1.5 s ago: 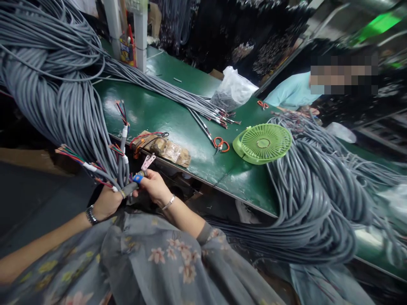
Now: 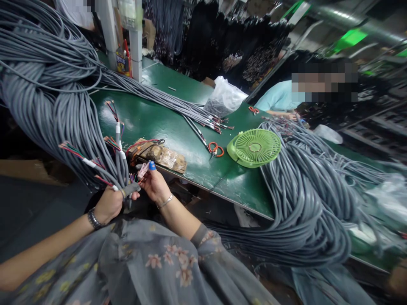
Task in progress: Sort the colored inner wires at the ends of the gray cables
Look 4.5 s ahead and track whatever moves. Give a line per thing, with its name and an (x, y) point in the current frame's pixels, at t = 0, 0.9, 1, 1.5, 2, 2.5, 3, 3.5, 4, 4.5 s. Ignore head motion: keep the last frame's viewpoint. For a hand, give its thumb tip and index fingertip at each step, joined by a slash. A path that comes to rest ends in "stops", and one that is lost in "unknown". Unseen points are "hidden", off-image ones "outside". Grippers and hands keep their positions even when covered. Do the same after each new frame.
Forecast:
bunch of gray cables with colored wire ends: (120, 180) (118, 180) (118, 180) (114, 180) (116, 182) (110, 186) (102, 188) (87, 192) (77, 190) (78, 190)
left hand: (139, 186)/(136, 194) (140, 183)/(135, 188) (139, 184)/(135, 187) (135, 185)/(131, 192) (136, 184)/(133, 189) (132, 188)/(127, 196) (127, 193)/(123, 189) (104, 189)/(105, 182) (96, 182)/(95, 185) (94, 185)/(93, 189)
right hand: (149, 156)/(139, 168) (149, 156)/(140, 166) (151, 156)/(141, 166) (148, 158)/(141, 167) (147, 156)/(141, 165) (155, 162)/(142, 172) (143, 182)/(138, 186) (114, 210)/(114, 201) (115, 209)/(110, 196) (117, 207)/(111, 193)

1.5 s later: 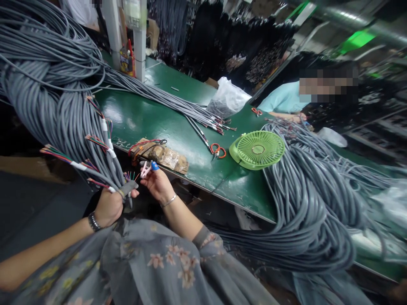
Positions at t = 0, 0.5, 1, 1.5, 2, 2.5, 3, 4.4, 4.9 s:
bunch of gray cables with colored wire ends: (116, 180) (118, 181) (112, 185) (104, 187) (89, 191) (79, 188) (81, 188) (29, 195) (103, 186)
left hand: (136, 185)/(132, 191) (138, 184)/(134, 188) (134, 187)/(129, 195) (128, 193)/(125, 188) (106, 188)/(107, 181) (99, 181)/(98, 184) (96, 183)/(95, 188) (67, 193)/(50, 203) (126, 198)/(119, 191)
right hand: (150, 157)/(143, 166) (149, 155)/(143, 164) (156, 162)/(144, 172) (145, 182)/(140, 185) (116, 209)/(116, 200) (116, 208)/(112, 195) (118, 206)/(113, 192) (136, 194)/(131, 192) (122, 213)/(126, 214)

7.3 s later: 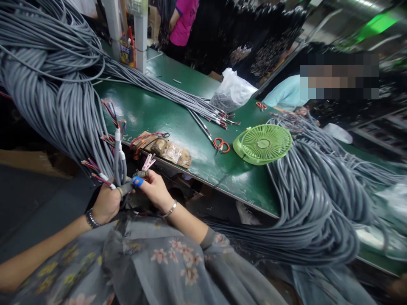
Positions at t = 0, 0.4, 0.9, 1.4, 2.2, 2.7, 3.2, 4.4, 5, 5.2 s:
bunch of gray cables with colored wire ends: (118, 176) (115, 177) (114, 176) (115, 174) (123, 169) (126, 170) (125, 172) (126, 170) (118, 174) (117, 173)
left hand: (137, 185)/(130, 188) (138, 184)/(131, 188) (137, 182)/(129, 188) (138, 181)/(127, 187) (142, 179)/(134, 185) (144, 181)/(135, 186) (144, 181)/(134, 186) (143, 178)/(135, 185) (138, 181)/(130, 188) (139, 179)/(131, 185)
right hand: (129, 180)/(137, 179) (132, 176)/(137, 180) (133, 178)/(138, 181) (133, 187)/(140, 189) (156, 154)/(145, 168) (152, 150)/(144, 160) (157, 150)/(143, 159) (148, 153)/(145, 160) stops

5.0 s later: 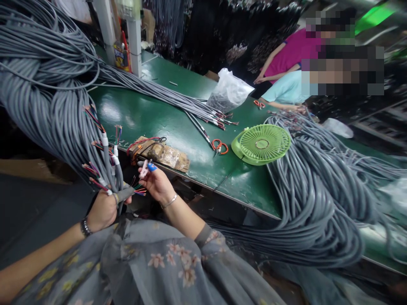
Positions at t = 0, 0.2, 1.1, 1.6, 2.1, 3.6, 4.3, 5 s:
bunch of gray cables with colored wire ends: (114, 182) (113, 181) (119, 180) (117, 185) (115, 187) (121, 178) (124, 189) (117, 183)
left hand: (135, 188)/(128, 196) (136, 186)/(128, 193) (139, 186)/(133, 192) (138, 192)/(128, 198) (136, 191)/(128, 198) (139, 185)/(134, 190) (138, 193)/(132, 200) (135, 190)/(132, 197)
right hand: (146, 159)/(141, 166) (145, 159)/(142, 167) (152, 154)/(142, 165) (132, 189)/(136, 186) (130, 184)/(139, 191) (149, 152)/(141, 166) (137, 189)/(144, 189) (139, 185)/(142, 186)

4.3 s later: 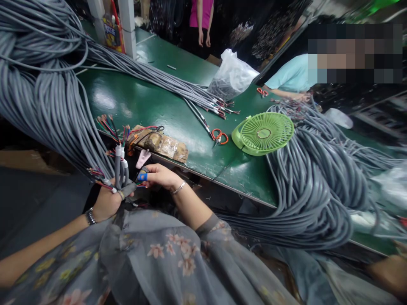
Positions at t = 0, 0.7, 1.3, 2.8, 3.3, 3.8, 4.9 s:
bunch of gray cables with colored wire ends: (121, 180) (113, 174) (114, 175) (109, 174) (115, 167) stops
left hand: (136, 184)/(130, 191) (132, 181)/(130, 188) (133, 183)/(130, 187) (129, 180)/(125, 188) (137, 174)/(129, 184) stops
right hand: (134, 180)/(141, 180) (135, 175)/(140, 177) (129, 177)/(136, 176) (145, 161)/(142, 170) (145, 147)/(140, 161) (150, 142)/(137, 156) (148, 144)/(137, 156)

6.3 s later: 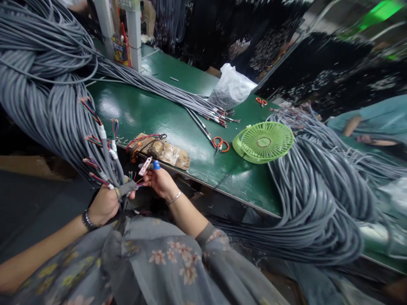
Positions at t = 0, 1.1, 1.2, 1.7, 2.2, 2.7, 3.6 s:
bunch of gray cables with colored wire ends: (115, 177) (113, 179) (113, 178) (115, 179) (116, 180) (130, 185) (117, 182)
right hand: (150, 157)/(141, 170) (148, 154)/(142, 164) (147, 155)/(141, 164) (150, 154)/(141, 166) (154, 155)/(139, 169) (135, 188)/(140, 189) (134, 181)/(140, 186)

